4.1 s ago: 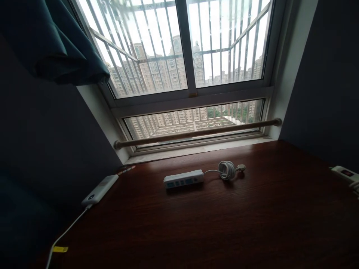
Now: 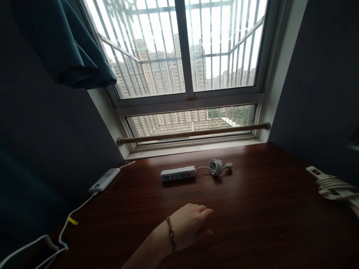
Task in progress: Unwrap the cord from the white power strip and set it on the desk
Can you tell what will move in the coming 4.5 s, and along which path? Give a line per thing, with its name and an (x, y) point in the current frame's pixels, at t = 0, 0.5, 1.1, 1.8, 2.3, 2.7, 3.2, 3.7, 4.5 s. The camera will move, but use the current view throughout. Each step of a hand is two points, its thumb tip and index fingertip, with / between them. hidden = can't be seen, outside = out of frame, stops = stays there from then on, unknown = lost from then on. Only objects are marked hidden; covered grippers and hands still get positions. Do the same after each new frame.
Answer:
white power strip with wrapped cord: hidden (235, 157) (200, 167) (205, 172) (207, 173) (207, 179) (202, 187) (208, 174) (208, 186)
left hand: (210, 237)/(214, 217) (215, 200)/(210, 183) (203, 171)/(203, 171) (206, 172)/(209, 167) (204, 177)/(212, 169) (202, 181)/(211, 175) (190, 191)/(211, 191) (201, 171)/(214, 177) (215, 188)/(210, 169)

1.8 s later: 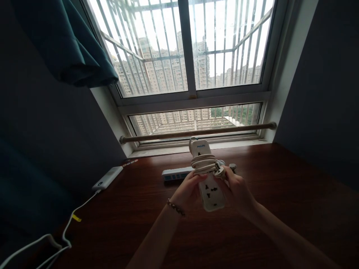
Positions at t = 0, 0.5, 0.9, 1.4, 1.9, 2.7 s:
white power strip with wrapped cord: (206, 174) (209, 176) (209, 183) (203, 191) (210, 177) (209, 189)
left hand: (208, 175)/(211, 169) (206, 180)/(214, 172) (203, 184)/(213, 178) (191, 195)/(212, 196) (202, 174)/(216, 180) (217, 192)/(212, 171)
right hand: (218, 177)/(217, 175) (224, 182)/(220, 173) (224, 187)/(219, 178) (220, 187)/(221, 166) (218, 172)/(222, 167) (213, 173)/(217, 161)

